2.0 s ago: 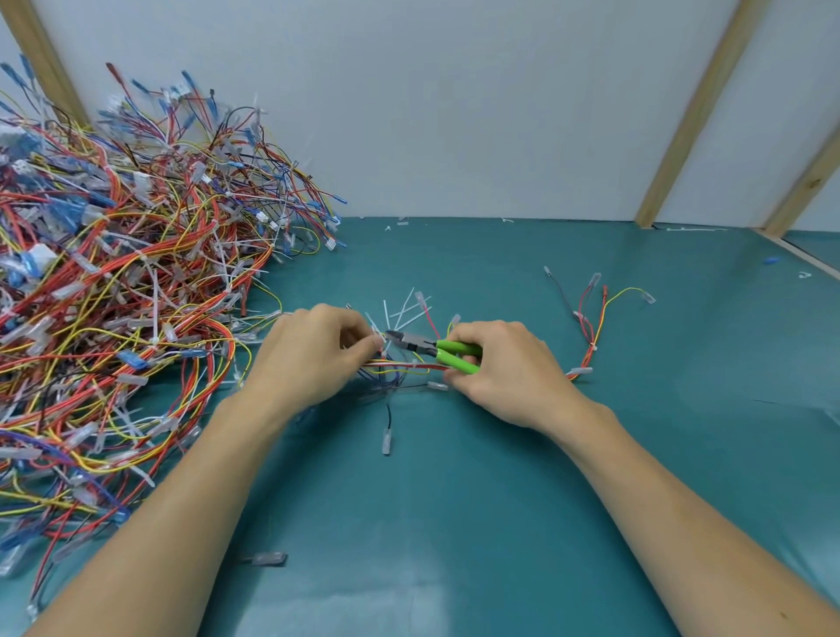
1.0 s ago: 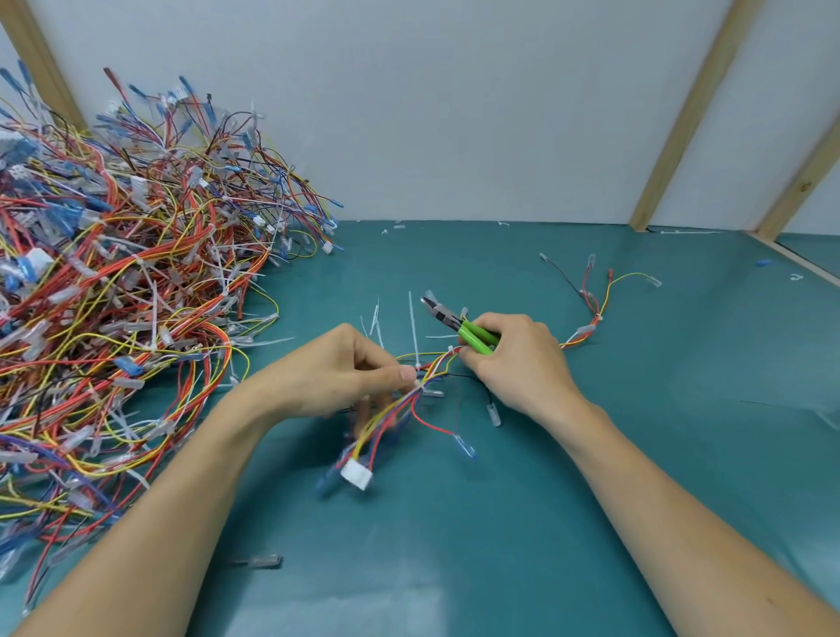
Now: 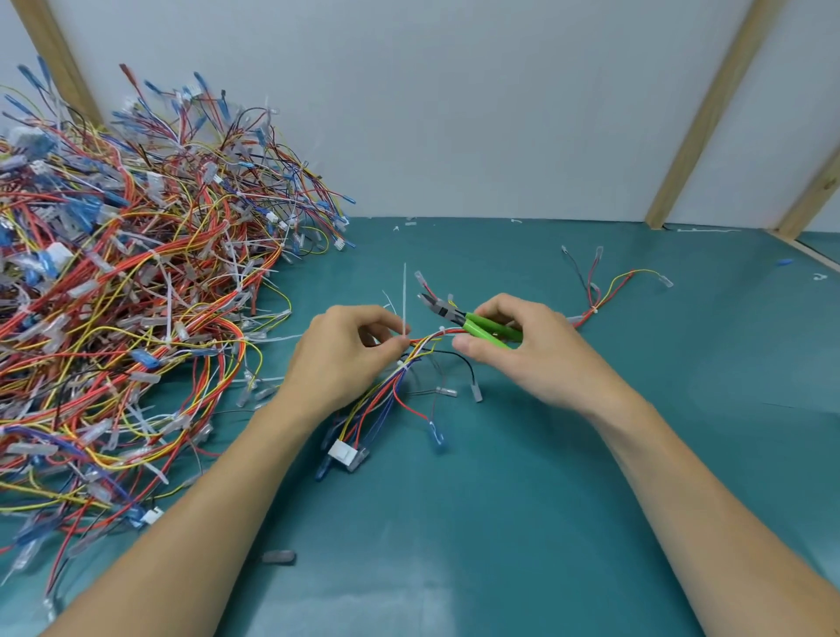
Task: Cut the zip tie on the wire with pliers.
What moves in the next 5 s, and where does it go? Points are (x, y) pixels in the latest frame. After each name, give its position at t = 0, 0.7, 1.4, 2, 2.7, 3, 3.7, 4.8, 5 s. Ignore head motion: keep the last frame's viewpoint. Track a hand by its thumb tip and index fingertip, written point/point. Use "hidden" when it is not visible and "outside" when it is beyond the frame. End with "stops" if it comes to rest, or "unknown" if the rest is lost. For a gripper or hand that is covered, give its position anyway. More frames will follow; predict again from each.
green-handled cutting pliers: (472, 323) (471, 349) (462, 351) (463, 353) (460, 340) (456, 335) (510, 285) (559, 259) (521, 270)
multicolored wire harness: (444, 334) (433, 361) (434, 364) (433, 367) (439, 366) (440, 365) (486, 321) (489, 307) (491, 319)
white zip tie tail: (404, 298) (420, 306) (419, 306) (421, 308) (366, 266) (366, 269) hidden (406, 302) (406, 302)
white zip tie tail: hidden hidden hidden hidden hidden hidden hidden (394, 264) (425, 319)
left hand: (407, 335)/(404, 339) (417, 325)/(413, 331) (415, 322)/(413, 329) (415, 326)/(414, 333) (371, 290)/(370, 303) (353, 285)/(357, 283) (386, 349)/(397, 307) (396, 308)/(400, 316) (411, 353)/(415, 354)
right hand: (453, 338)/(473, 337) (451, 365)/(466, 339) (443, 363)/(451, 338) (445, 361)/(452, 341) (446, 350)/(457, 338) (445, 353)/(451, 340) (498, 311)/(491, 313) (540, 283)/(538, 280) (505, 287)/(508, 301)

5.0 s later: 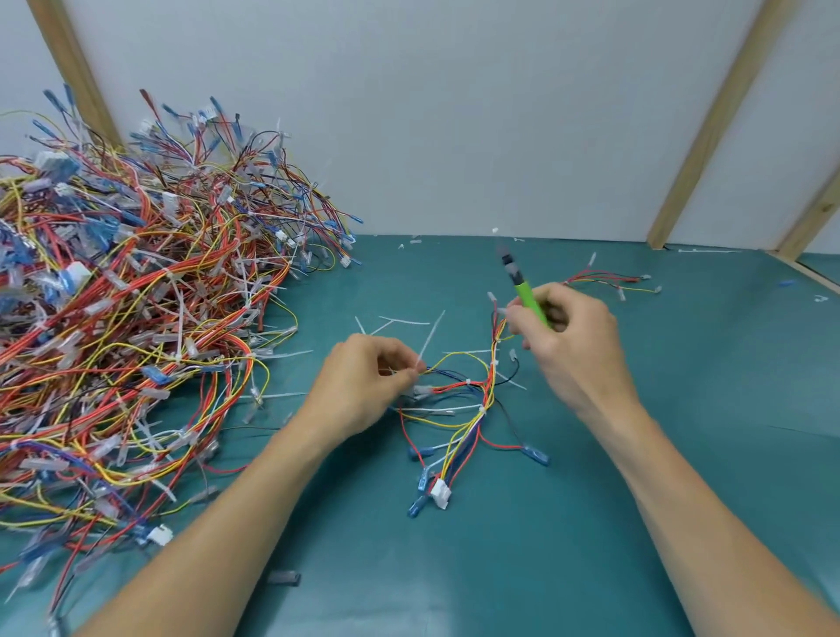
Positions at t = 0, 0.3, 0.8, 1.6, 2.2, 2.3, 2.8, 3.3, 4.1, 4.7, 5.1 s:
green-handled cutting pliers: (525, 292) hidden (493, 327) (461, 357) (460, 357) (458, 357) (459, 363) (465, 373) (532, 307) (527, 314) (540, 386)
multicolored wire harness: (496, 339) (499, 343) (497, 367) (495, 380) (495, 378) (495, 378) (493, 390) (492, 400) (504, 360) (473, 313) (459, 302)
white zip tie tail: (430, 338) (407, 315) (393, 302) (417, 316) (416, 313) (420, 314) (419, 316) (418, 309) (367, 342) stops
left hand: (416, 371)/(420, 372) (410, 347)/(405, 358) (401, 334)/(401, 339) (407, 335)/(410, 336) (404, 335)/(409, 337) (409, 337)/(413, 338) (409, 338)/(413, 340) (404, 331)/(408, 334) (506, 493)/(451, 446) (381, 327)/(390, 323) (314, 289)/(322, 285)
right hand: (510, 308)/(512, 321) (493, 286)/(483, 291) (487, 335)/(501, 349) (458, 368)/(465, 342) (456, 367)/(464, 339) (455, 368)/(463, 339) (449, 369)/(451, 346) (442, 375)/(453, 358) (503, 310)/(525, 316) (503, 316)/(525, 321) (519, 379)/(543, 367)

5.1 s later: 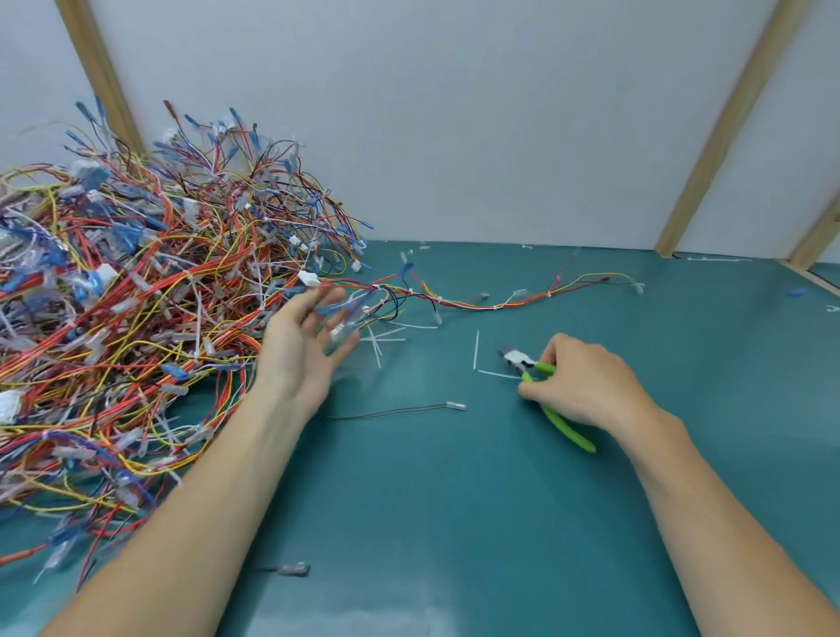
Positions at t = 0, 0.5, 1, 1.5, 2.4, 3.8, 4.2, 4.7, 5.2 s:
green-handled cutting pliers: (541, 387) (484, 384) stops
multicolored wire harness: (466, 306) (463, 312) (452, 333) (473, 318) (441, 343) (447, 304) (462, 298) (421, 324) (401, 313)
left hand: (325, 292)/(333, 289) (353, 280)/(378, 296) (381, 325)/(395, 297) (341, 298)/(363, 320) (388, 307)/(403, 312) (360, 297)/(367, 300) (396, 295)/(401, 298) (426, 325)/(429, 334) (342, 281)/(351, 281)
right hand: (524, 383)/(548, 372) (468, 349)/(485, 302) (455, 337)/(457, 337) (472, 312)/(483, 325) (444, 350)/(468, 308) (472, 317)/(468, 338) (473, 317)/(454, 323) (427, 346)/(413, 306) (454, 347)/(462, 357)

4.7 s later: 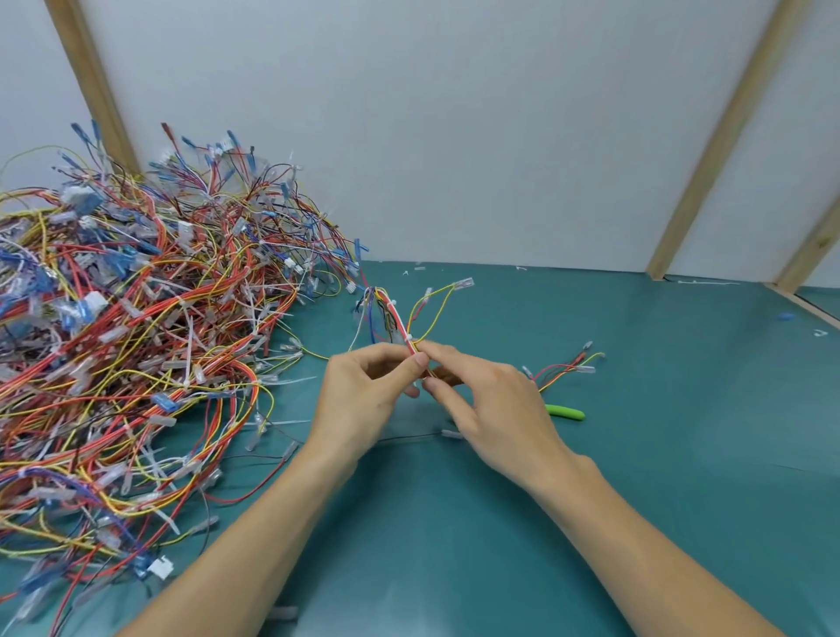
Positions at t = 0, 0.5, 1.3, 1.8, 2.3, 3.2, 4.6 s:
multicolored wire harness: (417, 352) (396, 341) (368, 309) (373, 303) (356, 346) (379, 361) (627, 377)
left hand: (422, 353)/(425, 363) (338, 309)/(347, 309) (355, 303)/(362, 315) (356, 304)/(357, 302) (388, 338)/(396, 331) (334, 297)/(364, 299) (464, 401)/(473, 380)
right hand: (423, 376)/(410, 334) (450, 375)/(458, 385) (484, 323)/(422, 375) (447, 366)/(420, 390) (388, 431)/(401, 432) (487, 402)/(461, 408) (633, 314)/(607, 272)

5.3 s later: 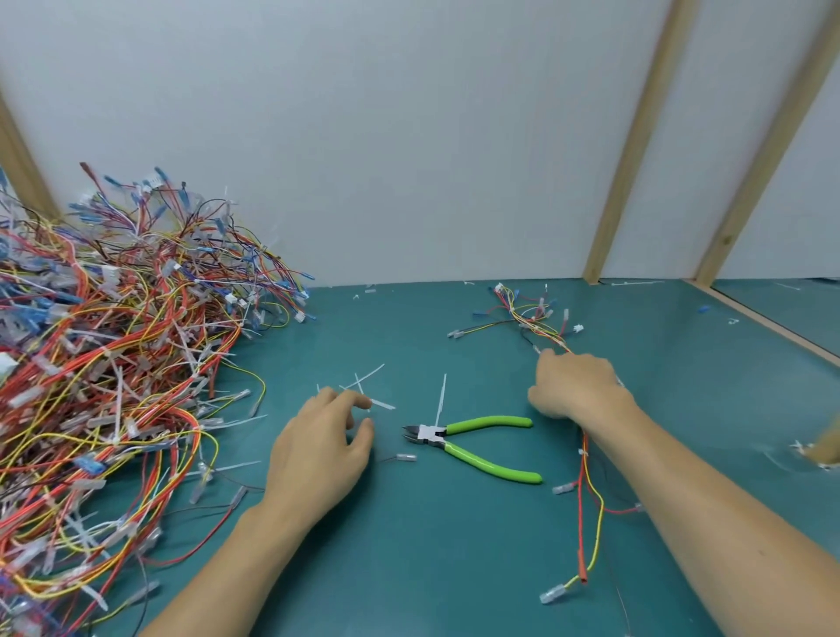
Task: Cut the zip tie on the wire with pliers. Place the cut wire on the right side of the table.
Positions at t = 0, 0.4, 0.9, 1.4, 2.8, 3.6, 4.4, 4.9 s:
multicolored wire harness: (580, 394) (601, 363) (634, 390) (599, 342) (618, 340) stops
left hand: (366, 416)/(369, 404) (358, 417)/(361, 408) (363, 416)/(365, 410) (367, 412)/(367, 412) (275, 298)/(272, 297) (135, 238)/(119, 260) (192, 256)/(157, 241) (142, 159)/(117, 147)
right hand: (547, 379)/(555, 359) (587, 359)/(588, 341) (633, 368)/(626, 364) (529, 334)/(537, 324) (380, 383)/(377, 413) (363, 381)/(369, 414) (365, 376)/(371, 391) (365, 378)/(369, 397)

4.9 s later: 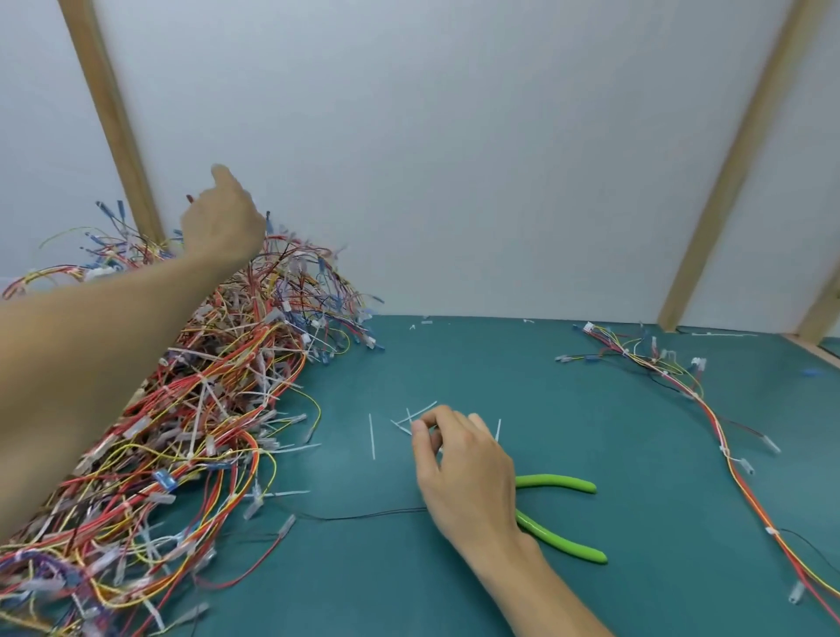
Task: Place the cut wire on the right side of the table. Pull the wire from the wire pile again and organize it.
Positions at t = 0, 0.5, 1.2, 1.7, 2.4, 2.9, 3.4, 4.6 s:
multicolored wire harness: hidden (312, 283) (347, 300) (320, 297) (337, 213) (358, 189) (305, 196) (246, 195)
left hand: (237, 197)/(218, 186) (308, 278)/(290, 246) (343, 295)/(344, 296) (306, 306)/(323, 283) (236, 333)/(234, 329) (311, 271)/(302, 284) (254, 192)/(259, 208) (230, 191)/(224, 213)
right hand: (419, 420)/(421, 439) (414, 427)/(414, 443) (422, 421)/(420, 442) (327, 310)/(328, 300) (361, 214)/(354, 221) (379, 189)/(373, 193) (357, 284)/(374, 295) (358, 273)/(307, 313)

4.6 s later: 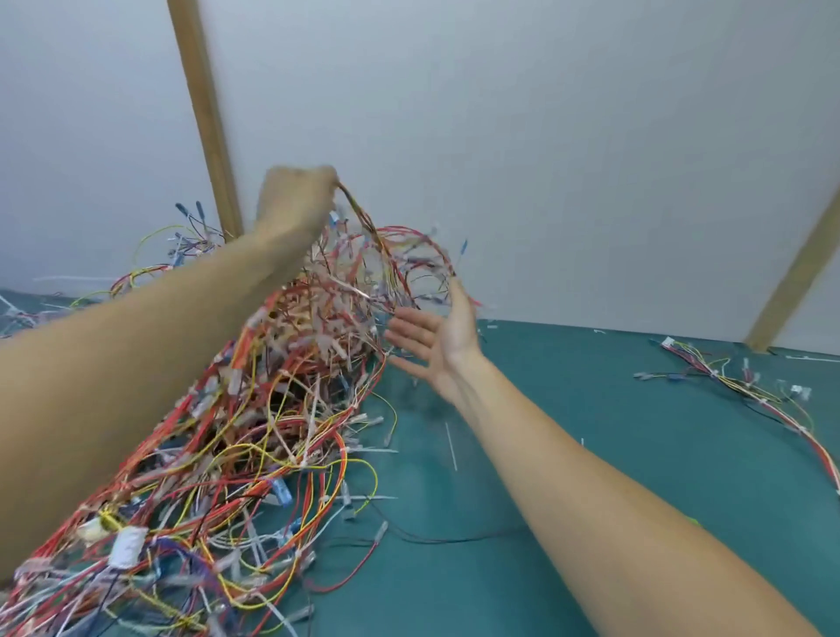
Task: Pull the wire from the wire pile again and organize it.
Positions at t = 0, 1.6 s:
multicolored wire harness: (349, 200) (622, 253)
left hand: (333, 194)/(328, 217) (394, 396)/(376, 401)
right hand: (448, 280)/(394, 318) (647, 214)/(613, 248)

